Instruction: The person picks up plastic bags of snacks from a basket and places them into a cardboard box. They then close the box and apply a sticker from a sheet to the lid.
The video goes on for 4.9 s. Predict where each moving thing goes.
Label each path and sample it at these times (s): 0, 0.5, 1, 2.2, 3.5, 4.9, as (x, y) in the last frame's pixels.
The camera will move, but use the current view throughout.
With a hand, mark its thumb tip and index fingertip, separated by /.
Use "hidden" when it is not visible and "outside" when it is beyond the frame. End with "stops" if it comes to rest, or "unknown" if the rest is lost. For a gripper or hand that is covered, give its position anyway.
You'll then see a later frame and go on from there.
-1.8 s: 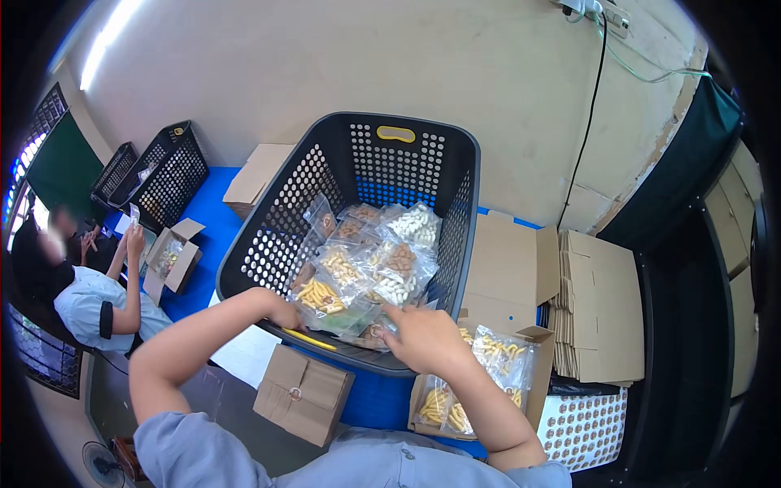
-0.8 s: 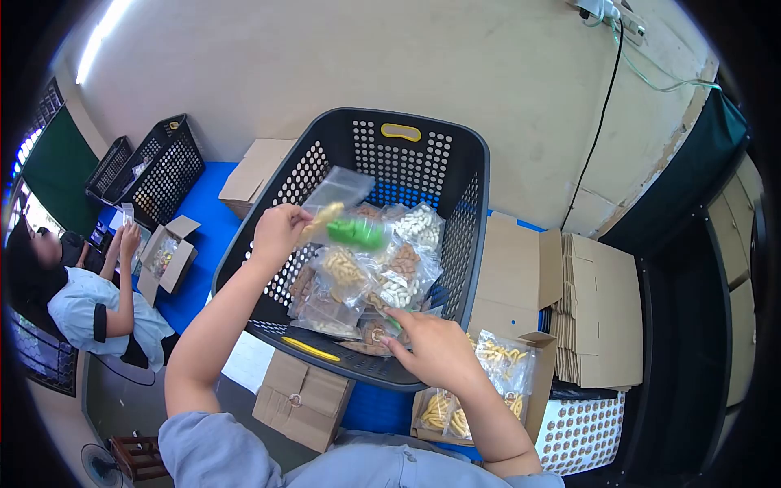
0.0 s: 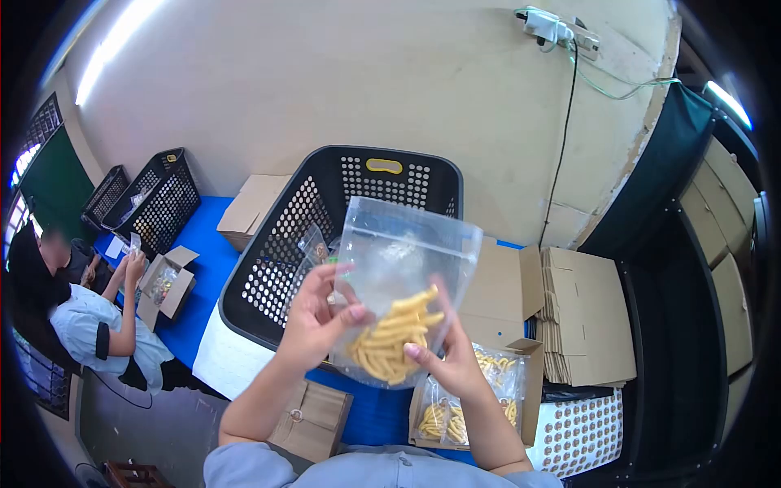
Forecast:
clear bag of yellow snack sticks: (400, 295) (441, 360) (466, 387) (460, 391) (482, 409) (475, 423)
left hand: (361, 313)/(347, 262) (439, 408)/(436, 360) (454, 399)/(452, 376) (458, 412)/(454, 378) (464, 453)/(484, 418) (465, 422)/(475, 409)
right hand: (420, 334)/(424, 299) (442, 427)/(467, 377) (497, 389)/(482, 378) (471, 406)/(479, 378) (468, 428)/(516, 397) (487, 404)/(499, 398)

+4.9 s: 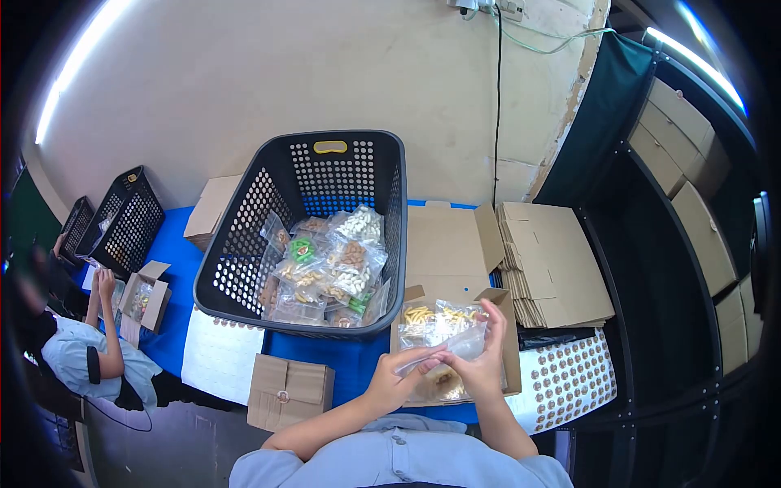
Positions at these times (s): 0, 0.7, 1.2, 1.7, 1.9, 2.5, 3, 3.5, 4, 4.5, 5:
clear bag of yellow snack sticks: (444, 359) (459, 337) (437, 351) (436, 355) (434, 362) (435, 340) (439, 373) (433, 347) (434, 369) (452, 344) (438, 364)
left hand: (435, 360)/(442, 347) (431, 359)/(427, 320) (442, 375)/(445, 346) (425, 366)/(429, 360) (417, 362)/(425, 358) (457, 388)/(432, 322) (423, 365)/(443, 354) (431, 369)/(424, 336) (427, 371)/(418, 336) (436, 381)/(426, 326) (462, 403)/(453, 342)
right hand: (450, 337)/(462, 328) (493, 341)/(478, 330) (433, 359)/(446, 334) (441, 362)/(448, 359) (461, 356)/(449, 354) (462, 363)/(436, 335) (456, 353)/(459, 351) (449, 348)/(472, 310) (448, 354)/(444, 353) (476, 361)/(467, 339) (443, 351)/(459, 315)

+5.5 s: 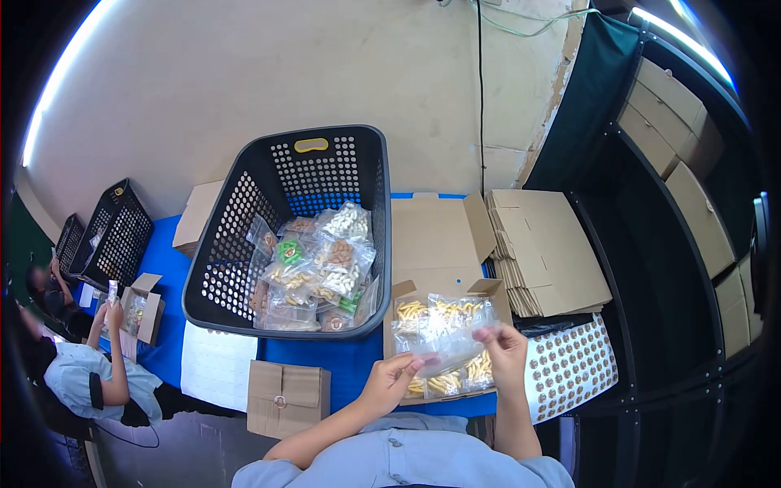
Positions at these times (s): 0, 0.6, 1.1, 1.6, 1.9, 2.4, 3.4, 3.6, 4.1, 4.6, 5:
clear bag of yellow snack sticks: (449, 348) (459, 335) (438, 334) (425, 321) (423, 318) (428, 316) (381, 328) (377, 334) (374, 340) (383, 346) (377, 350)
clear bag of yellow snack sticks: (415, 384) (415, 384) (415, 384) (415, 384) (415, 384) (415, 384) (415, 384) (414, 367) stops
clear bag of yellow snack sticks: hidden hidden (479, 360) (479, 360) (479, 360) (479, 360) (479, 360) (479, 360) (484, 354) stops
left hand: (422, 367)/(432, 356) (436, 383)/(440, 351) (395, 330)/(403, 328) (403, 357)/(406, 346) (399, 358)/(406, 348) (393, 350)/(403, 343) (373, 349)/(368, 341) (368, 350)/(364, 341) (368, 353)/(366, 342) (376, 354)/(375, 346) (370, 354)/(368, 347)
right hand: (482, 330)/(482, 339) (511, 321)/(510, 301) (479, 329)/(481, 329) (457, 312)/(464, 305) (456, 308)/(464, 298) (459, 311)/(460, 300) (418, 340)/(430, 309) (423, 356)/(425, 321) (459, 353)/(468, 317) (490, 350)/(502, 315) (484, 353)/(485, 331)

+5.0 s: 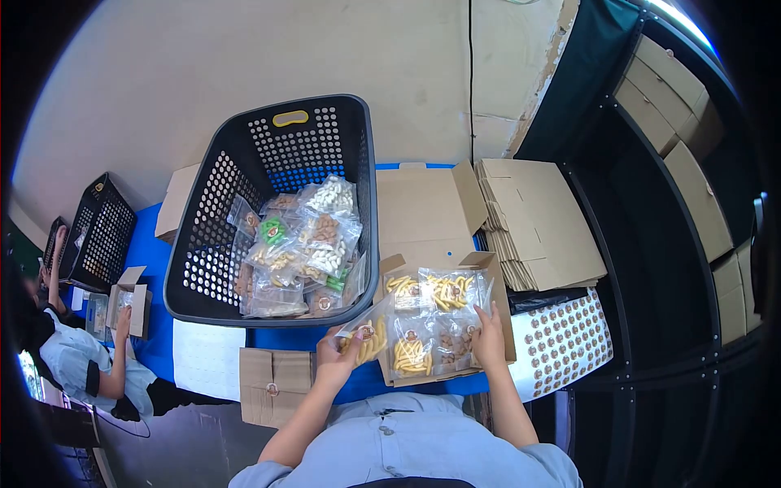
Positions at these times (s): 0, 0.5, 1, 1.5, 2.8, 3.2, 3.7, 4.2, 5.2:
clear bag of yellow snack sticks: (367, 332) (369, 354) (394, 341) (410, 336) (416, 295) (406, 290) (414, 329) (411, 330) (401, 320)
clear bag of yellow snack sticks: (411, 349) (411, 349) (414, 353) (415, 357) (415, 313) (410, 306) (416, 346) (421, 348) (416, 355)
left hand: (360, 336)/(357, 328) (367, 346)/(366, 344) (376, 329)/(388, 331) (398, 328)/(410, 334) (398, 298)/(412, 299) (391, 290)/(399, 285) (398, 321)/(408, 330) (391, 328)/(401, 328) (379, 311)/(393, 310)
right hand: (479, 330)/(479, 307) (474, 330)/(479, 310) (467, 333)/(472, 314) (467, 336)/(470, 316) (477, 334)/(479, 315) (476, 334)/(478, 315) (475, 333)/(478, 314) (462, 331)/(475, 304) (432, 331)/(444, 311)

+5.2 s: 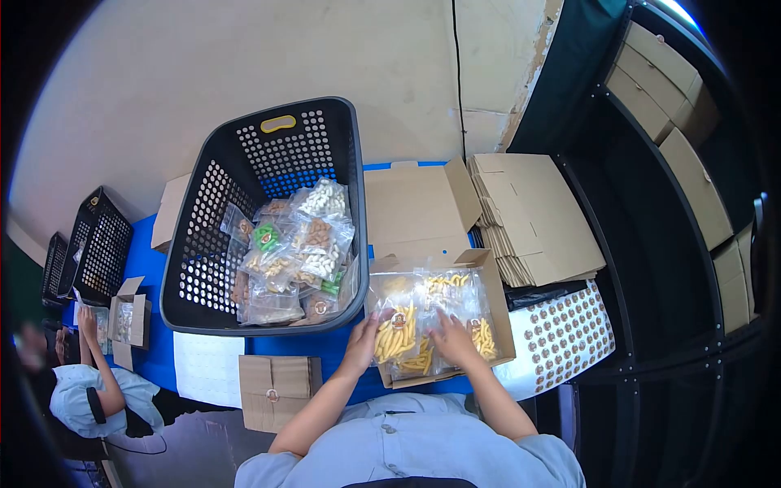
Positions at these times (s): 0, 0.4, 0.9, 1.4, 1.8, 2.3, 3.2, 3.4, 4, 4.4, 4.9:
clear bag of yellow snack sticks: (397, 322) (401, 333) (419, 297) (415, 293) stops
clear bag of yellow snack sticks: hidden hidden hidden hidden hidden (229, 258) (275, 269) (274, 231) (209, 139) (251, 285) (546, 260)
clear bag of green snacks: (266, 237) (266, 237) (266, 237) (266, 237) (266, 237) (266, 237) (266, 237) (272, 216) hidden hidden hidden
clear bag of yellow snack sticks: (476, 337) (459, 346) stops
left hand: (374, 314)/(389, 312) (380, 317)/(394, 321) (390, 317)/(379, 296) (418, 369)/(425, 345) (418, 372)/(420, 350) (280, 269)/(275, 271) (287, 308)/(287, 303) (262, 252)/(264, 248) (207, 186)/(219, 166) (251, 332)/(250, 332) (343, 364)/(328, 304)
right hand: (429, 332)/(440, 311) (434, 323)/(441, 307) (448, 300)/(449, 298) (414, 309)/(417, 284) (411, 311)/(420, 288) (385, 238)/(383, 211) (303, 260)/(299, 239) (305, 260)/(300, 240) (308, 180)/(307, 162) (309, 313)/(304, 239) (542, 297)/(552, 270)

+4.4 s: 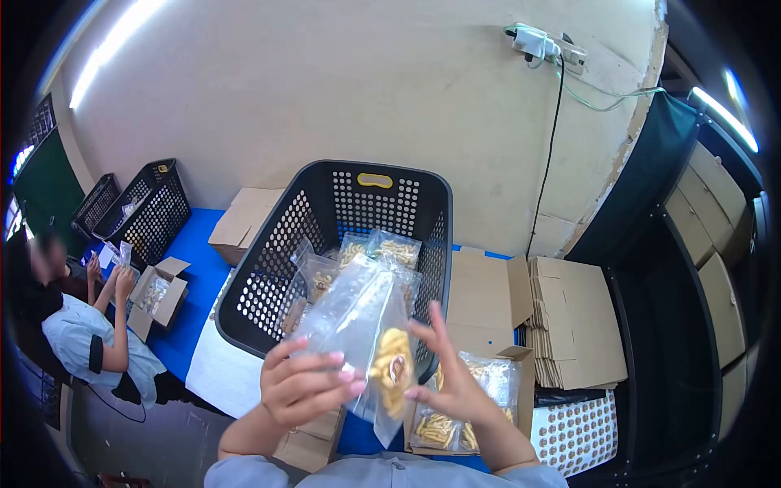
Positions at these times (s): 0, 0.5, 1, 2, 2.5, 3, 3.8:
clear bag of yellow snack sticks: (369, 348) (592, 373) (469, 411) (462, 412) (462, 412) (454, 427) (487, 414)
left hand: (351, 385)/(359, 388) (416, 427)/(411, 373) (457, 431)/(456, 416) (459, 438)/(449, 409) (454, 433)/(444, 411) (454, 428)/(457, 411) (452, 431)/(463, 401)
right hand: (408, 382)/(418, 319) (579, 401)/(590, 379) (466, 430)/(477, 414) (465, 416)/(471, 407) (462, 418)/(467, 411) (476, 421)/(473, 421) (520, 420)/(504, 402)

